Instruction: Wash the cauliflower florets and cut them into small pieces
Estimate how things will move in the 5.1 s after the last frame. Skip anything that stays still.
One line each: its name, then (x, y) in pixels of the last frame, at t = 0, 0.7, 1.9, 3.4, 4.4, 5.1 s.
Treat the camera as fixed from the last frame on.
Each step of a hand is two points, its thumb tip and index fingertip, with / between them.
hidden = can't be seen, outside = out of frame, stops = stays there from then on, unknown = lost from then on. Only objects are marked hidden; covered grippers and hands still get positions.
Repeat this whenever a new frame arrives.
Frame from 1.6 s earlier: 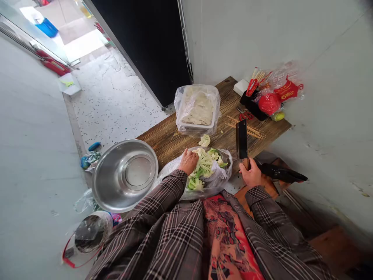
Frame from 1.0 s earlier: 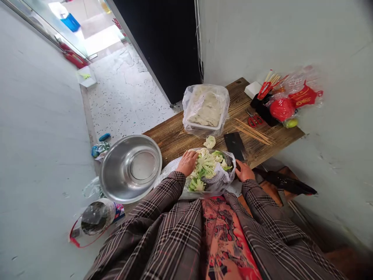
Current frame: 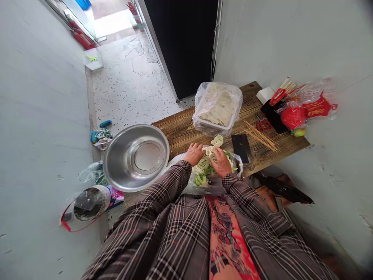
large cauliflower head: (206, 161) (206, 161) (216, 168) (196, 168) (166, 176) (166, 154)
small cauliflower floret: hidden (147, 155) (137, 174) stops
left hand: (204, 155)/(204, 156) (147, 155)/(146, 151) (203, 175)/(203, 176) (180, 157)/(187, 150) (135, 188)/(148, 181) (114, 178)/(131, 173)
right hand: (211, 159)/(210, 152) (212, 166)/(214, 156) (221, 181)/(215, 179) (191, 169)/(191, 165) (134, 165)/(134, 162) (154, 152)/(153, 151)

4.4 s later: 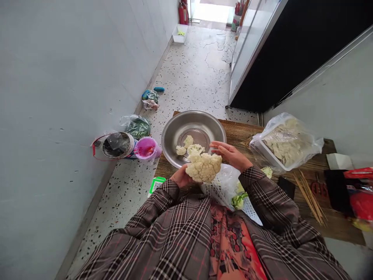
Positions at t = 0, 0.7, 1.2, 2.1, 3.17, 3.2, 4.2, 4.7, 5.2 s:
large cauliflower head: (203, 167) (216, 149) (195, 137) stops
leafy cauliflower stalk: (238, 201) (238, 201) (238, 201) (246, 198) (245, 180) (244, 180) (195, 156) (203, 156) (201, 157)
greenish cauliflower chunk: (296, 212) (296, 212) (296, 212) (296, 212) (264, 199) (263, 199) (209, 140) (206, 133) (206, 133)
round white cauliflower floret: (267, 172) (267, 172) (267, 172) (267, 172) (267, 172) (267, 172) (267, 172) (263, 168) (244, 152)
left hand: (192, 164)/(201, 165) (190, 147)/(199, 150) (190, 151)/(189, 151) (239, 197)/(245, 193) (249, 187)/(243, 176) (249, 187)/(243, 176) (195, 160)/(194, 153) (202, 159)/(203, 153) (200, 162)/(201, 157)
right hand: (217, 149)/(211, 145) (235, 148)/(229, 145) (247, 157)/(246, 151) (248, 212)/(248, 200) (274, 213)/(271, 200) (272, 213)/(270, 197) (230, 157)/(228, 146) (264, 172)/(268, 166) (253, 161)/(259, 150)

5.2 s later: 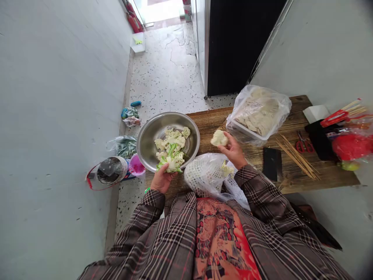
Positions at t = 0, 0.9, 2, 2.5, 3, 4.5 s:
leafy cauliflower stalk: (171, 159) (181, 158) (177, 160) (164, 160) (179, 175) hidden
round white cauliflower floret: (219, 138) (189, 145) (189, 145) (189, 145) hidden hidden
green cauliflower leaf scrap: (257, 173) (257, 173) (250, 176) (243, 177) (224, 168) hidden
left hand: (170, 164)/(172, 159) (181, 161)/(184, 156) (177, 161)/(180, 155) (164, 163)/(163, 158) (185, 182)/(182, 174) unknown
right hand: (221, 146)/(225, 133) (241, 168)/(240, 168) (254, 178)/(256, 176) (246, 181)/(246, 180) (225, 167)/(221, 161) (145, 199)/(153, 192)

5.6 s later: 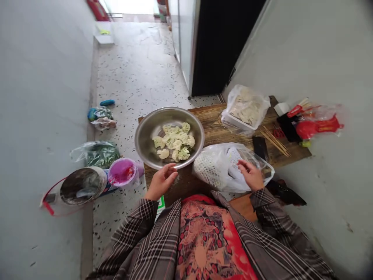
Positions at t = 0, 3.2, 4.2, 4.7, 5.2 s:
white plastic bag with foam netting: (230, 166) hidden hidden (103, 129) (103, 129)
right hand: (240, 166)/(238, 162) (130, 213)/(119, 205) unknown

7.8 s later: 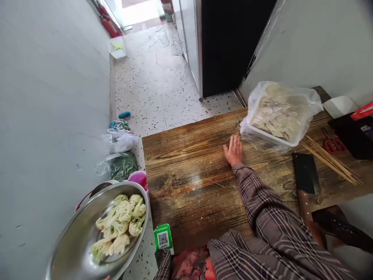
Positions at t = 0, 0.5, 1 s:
right hand: (224, 147)/(230, 138) (222, 162)/(230, 153) (167, 204)/(170, 189)

